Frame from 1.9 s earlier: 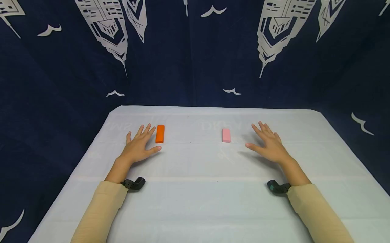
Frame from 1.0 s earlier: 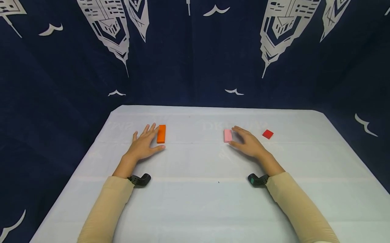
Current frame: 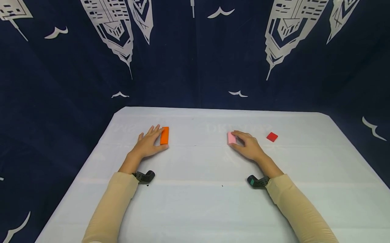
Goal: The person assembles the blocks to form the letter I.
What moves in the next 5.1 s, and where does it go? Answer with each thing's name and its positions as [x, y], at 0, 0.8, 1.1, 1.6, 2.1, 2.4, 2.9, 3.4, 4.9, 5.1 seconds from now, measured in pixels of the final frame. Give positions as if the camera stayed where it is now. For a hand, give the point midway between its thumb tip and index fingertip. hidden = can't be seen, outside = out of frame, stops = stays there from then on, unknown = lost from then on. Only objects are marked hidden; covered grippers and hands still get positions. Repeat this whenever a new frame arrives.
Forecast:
orange rectangular block: [165, 136] [165, 135] [165, 135] [166, 136] [171, 135] [174, 137] [180, 138] [188, 140] [207, 147] [209, 148]
left hand: [170, 136] [172, 136] [172, 136] [174, 136] [178, 136] [182, 137] [188, 139] [196, 142] [216, 148] [217, 149]

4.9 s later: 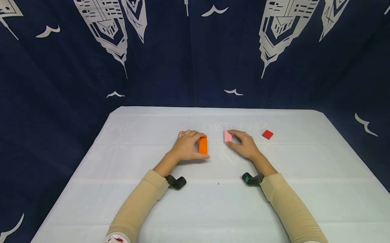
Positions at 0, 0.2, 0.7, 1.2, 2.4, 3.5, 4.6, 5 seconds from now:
orange rectangular block: [203, 145] [205, 146] [211, 150] stops
pink rectangular block: [228, 136] [228, 136] [228, 136] [228, 136] [229, 139] [224, 138] [220, 149] [218, 156]
left hand: [212, 147] [213, 147] [220, 151] [221, 152] [217, 145] stops
right hand: [232, 137] [232, 137] [232, 137] [232, 137] [234, 139] [229, 140] [224, 150] [222, 157]

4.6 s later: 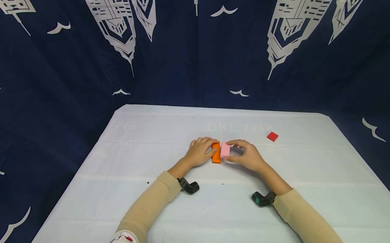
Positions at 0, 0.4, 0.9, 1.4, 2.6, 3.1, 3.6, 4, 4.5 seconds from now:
pink rectangular block: [225, 150] [224, 156] [221, 163] [219, 170] stops
right hand: [229, 151] [228, 157] [225, 165] [223, 171] stops

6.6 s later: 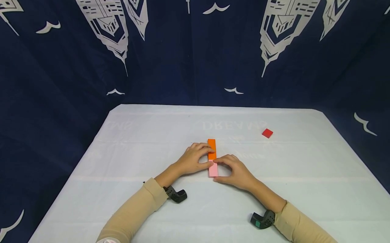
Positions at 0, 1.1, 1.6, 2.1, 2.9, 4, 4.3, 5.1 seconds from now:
right hand: [218, 171] [220, 168] [228, 156] [236, 148] [248, 139] [266, 132] [271, 129] [274, 132]

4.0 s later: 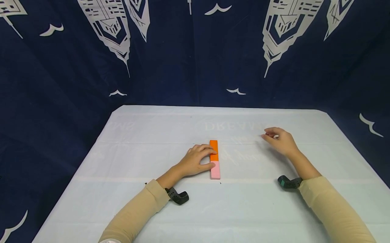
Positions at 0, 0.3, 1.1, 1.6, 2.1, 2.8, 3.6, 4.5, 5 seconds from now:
small red square block: [270, 134] [270, 134] [270, 134] [270, 134] [268, 134] [261, 132] [251, 134] [245, 141] [240, 147]
right hand: [268, 133] [274, 131] [277, 133] [277, 134] [274, 133] [267, 132] [259, 135] [251, 142] [246, 148]

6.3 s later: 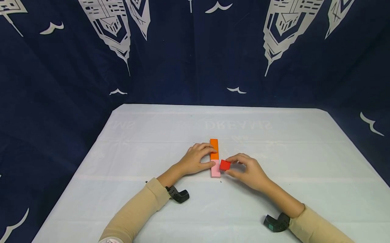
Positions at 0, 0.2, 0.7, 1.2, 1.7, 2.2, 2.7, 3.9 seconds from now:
small red square block: [225, 165] [223, 168] [221, 168] [221, 159] [221, 144] [218, 136] [216, 133] [215, 134]
right hand: [230, 167] [228, 170] [226, 170] [227, 160] [226, 145] [224, 137] [222, 133] [219, 133]

